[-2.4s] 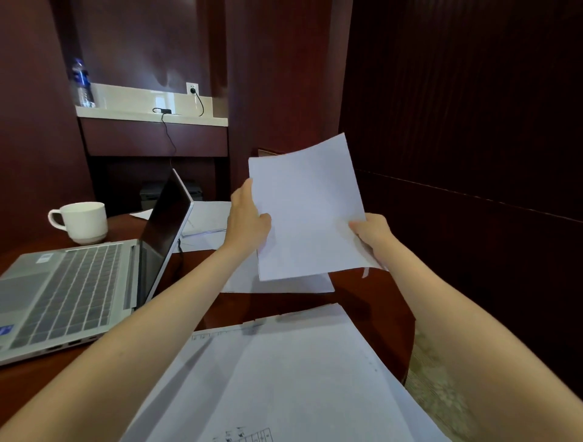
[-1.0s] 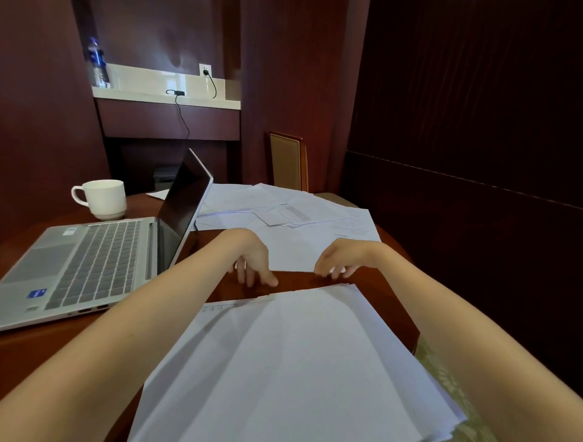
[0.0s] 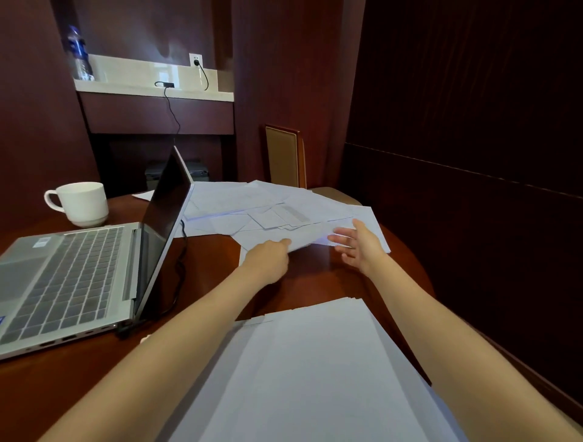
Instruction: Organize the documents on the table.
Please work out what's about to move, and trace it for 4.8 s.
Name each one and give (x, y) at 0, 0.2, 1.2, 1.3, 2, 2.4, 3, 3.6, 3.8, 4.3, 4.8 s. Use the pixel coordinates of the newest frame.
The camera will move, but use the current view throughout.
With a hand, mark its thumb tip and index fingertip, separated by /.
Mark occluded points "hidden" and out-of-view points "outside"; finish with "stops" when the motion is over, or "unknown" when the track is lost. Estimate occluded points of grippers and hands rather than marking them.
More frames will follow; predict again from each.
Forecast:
thin bunch of white sheets: (296, 239) (303, 230) (359, 238) (364, 244) (364, 260) (394, 267) (378, 182) (359, 194) (352, 191) (317, 256) (305, 346)
left hand: (285, 255)/(285, 241) (269, 249)/(269, 251) (333, 245)/(340, 236) (339, 258)/(348, 249) (347, 290)/(333, 264) (367, 288)/(363, 266) (330, 208)/(328, 194) (326, 198)/(319, 192) (312, 186)/(305, 179) (320, 216)/(331, 176) (295, 276)/(297, 282)
right hand: (348, 225)/(333, 232) (352, 245)/(355, 238) (372, 272)/(376, 283) (385, 278)/(385, 289) (407, 277)/(414, 283) (449, 284)/(458, 284) (421, 240)/(420, 230) (399, 221)/(397, 209) (403, 211)/(397, 203) (350, 237)/(350, 230) (319, 283)/(318, 290)

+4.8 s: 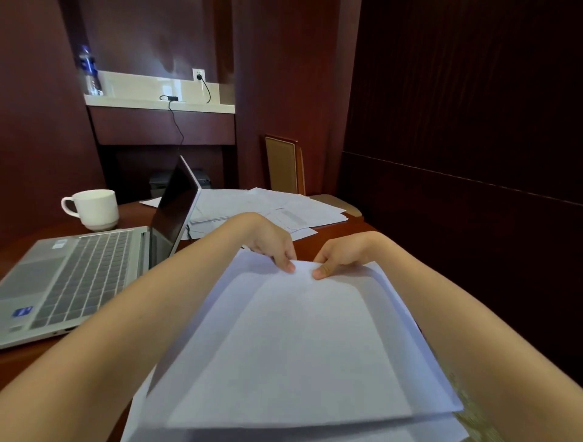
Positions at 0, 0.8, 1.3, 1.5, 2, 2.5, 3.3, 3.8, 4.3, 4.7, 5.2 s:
thin bunch of white sheets: (301, 337) (279, 368) (279, 368) (279, 368) (279, 368) (279, 368) (279, 368) (279, 368) (279, 368) hidden hidden
blank white sheet: (301, 233) (301, 233) (275, 234) (273, 236) (271, 244) (275, 258) (293, 241) (309, 207) (290, 285) (290, 364) (281, 379)
left hand: (290, 270)/(292, 276) (280, 261)/(269, 265) (268, 249)/(256, 235) (268, 251)/(259, 239) (268, 257)/(273, 251) (263, 255)/(261, 244) (265, 238)/(267, 210) (273, 191)/(266, 151) (280, 232)/(278, 233) (267, 294)/(268, 298) (253, 307)/(264, 299)
right hand: (312, 277)/(311, 283) (303, 272)/(292, 273) (279, 266)/(283, 249) (278, 264)/(280, 244) (276, 243)/(279, 230) (288, 251)/(303, 236) (309, 225)/(320, 221) (342, 187)/(344, 190) (319, 252)/(317, 250) (326, 301)/(318, 304) (328, 299)/(320, 302)

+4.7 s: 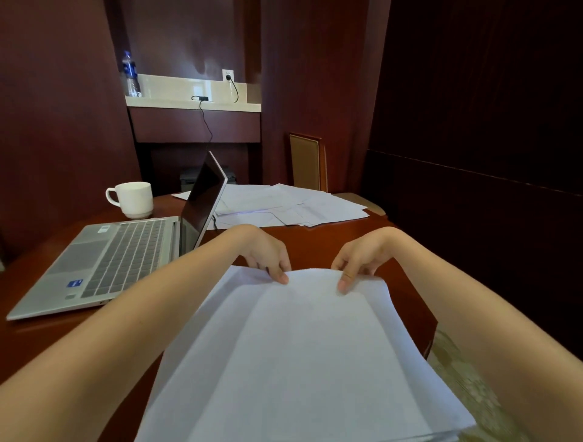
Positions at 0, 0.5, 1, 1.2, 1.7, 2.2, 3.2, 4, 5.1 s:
blank white sheet: (305, 351) (296, 364) stops
printed form sheets: (257, 200) (257, 200) (257, 200) (257, 200) (257, 200) (257, 200) (259, 215) (265, 227) (279, 208)
loose spread of white papers: (293, 206) (293, 206) (293, 206) (293, 206) (293, 206) (276, 186) (294, 219) (305, 256) (305, 256)
left hand: (285, 280)/(286, 285) (271, 291)/(282, 286) (284, 259)/(269, 250) (276, 246)/(263, 239) (267, 230)/(257, 226) (267, 229)/(259, 225) (263, 248)/(263, 252) (281, 269)/(281, 257) (231, 231)/(230, 216)
right hand: (342, 290)/(333, 292) (344, 289)/(336, 291) (303, 257)/(302, 250) (293, 248)/(297, 238) (286, 232)/(295, 225) (284, 228)/(293, 223) (311, 246)/(316, 249) (304, 232)/(309, 237) (327, 227)/(343, 226)

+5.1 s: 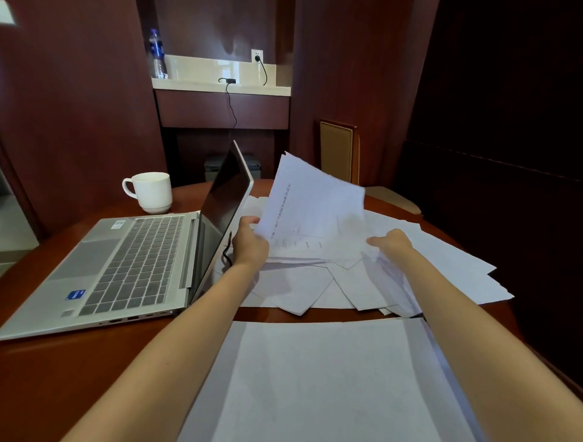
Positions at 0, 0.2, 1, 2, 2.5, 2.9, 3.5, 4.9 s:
printed form sheets: (312, 211) (336, 209) (356, 215) (345, 312) (335, 402) outside (328, 405) (328, 405)
bunch of sheets with handwritten page: hidden hidden hidden hidden (318, 240) (318, 240) (305, 235) (352, 248)
left hand: (254, 238)/(254, 220) (264, 236)/(266, 216) (287, 193)/(275, 191) (327, 236)/(323, 246) (327, 305)/(323, 313) (326, 321)/(330, 322) (302, 261)/(295, 243) (284, 231)/(308, 237)
right hand: (367, 237)/(385, 236) (383, 222)/(402, 224) (428, 202)/(430, 202) (410, 261)/(401, 267) (406, 306)/(388, 300) (402, 320)/(390, 322) (363, 252)/(369, 249) (423, 276)/(410, 277)

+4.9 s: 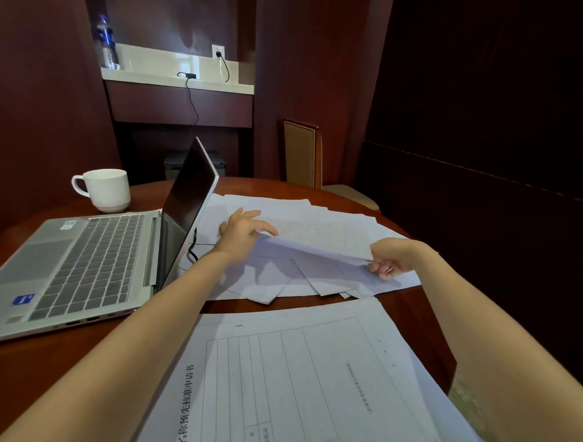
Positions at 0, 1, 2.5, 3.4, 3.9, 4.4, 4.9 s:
bunch of sheets with handwritten page: (314, 240) (318, 256) (324, 234) (317, 223) (325, 167) (329, 183) (327, 184)
left hand: (250, 226)/(273, 231) (259, 244)/(244, 221) (280, 216)/(284, 215) (287, 212)/(263, 207) (283, 188)/(280, 178) (294, 180)/(286, 174) (290, 184)/(284, 181)
right hand: (377, 263)/(366, 264) (369, 250)/(373, 252) (367, 250)/(366, 250) (362, 248)/(363, 241) (360, 226)/(362, 213) (358, 206)/(362, 195) (362, 213)/(361, 205)

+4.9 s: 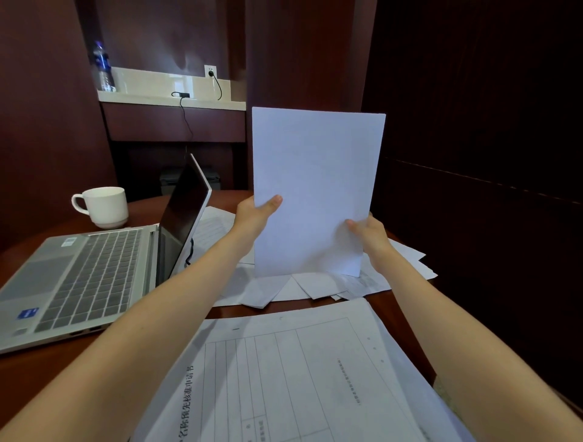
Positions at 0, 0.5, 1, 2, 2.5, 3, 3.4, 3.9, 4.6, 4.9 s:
bunch of sheets with handwritten page: (314, 193) (319, 203) (323, 331) (292, 400) (307, 379) stops
sheets with grey printed table: (353, 284) (353, 284) (353, 284) (353, 284) (332, 250) (334, 238) (327, 242) (329, 254) (321, 257) (312, 263)
left hand: (279, 194)/(274, 192) (267, 196)/(249, 171) (321, 243)/(325, 231) (281, 309)/(275, 314) (303, 266)/(290, 267) (306, 260)/(298, 256) (290, 260)/(292, 258) (286, 253)/(274, 245) (250, 248)/(252, 251) (257, 258)/(248, 259)
right hand: (349, 219)/(348, 212) (360, 217)/(361, 216) (336, 263)/(336, 272) (311, 283)/(306, 286) (338, 281)/(344, 265) (369, 253)/(360, 247) (388, 247)/(367, 246) (394, 267)/(376, 269) (401, 268)/(382, 256) (380, 256)/(379, 257)

